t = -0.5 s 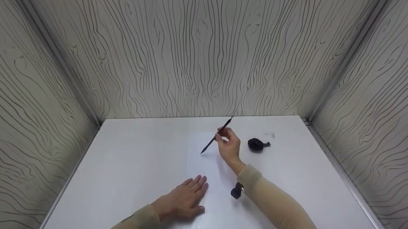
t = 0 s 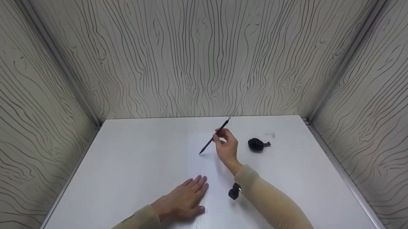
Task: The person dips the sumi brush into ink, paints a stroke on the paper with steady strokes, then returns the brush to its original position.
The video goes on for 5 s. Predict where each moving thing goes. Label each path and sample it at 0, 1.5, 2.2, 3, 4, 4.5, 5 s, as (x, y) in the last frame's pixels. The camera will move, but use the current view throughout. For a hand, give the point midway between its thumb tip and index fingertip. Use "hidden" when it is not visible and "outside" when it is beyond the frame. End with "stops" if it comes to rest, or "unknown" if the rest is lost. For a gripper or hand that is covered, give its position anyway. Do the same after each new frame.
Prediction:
black sumi brush: (215, 135) (220, 137) (226, 137) (234, 136) (238, 137) (239, 137) (245, 134)
right hand: (219, 139) (224, 140) (229, 140) (237, 140) (241, 140) (243, 140) (249, 136)

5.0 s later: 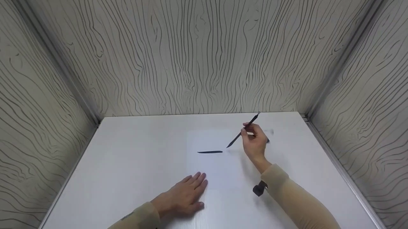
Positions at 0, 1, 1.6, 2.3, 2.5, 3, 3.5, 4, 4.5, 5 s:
black sumi brush: (244, 130) (264, 125) (277, 125) (279, 129) (279, 134) (270, 143) (268, 154) (269, 157) (270, 160) (270, 161)
right hand: (248, 132) (268, 129) (281, 128) (281, 134) (280, 137) (273, 150) (272, 164) (275, 167) stops

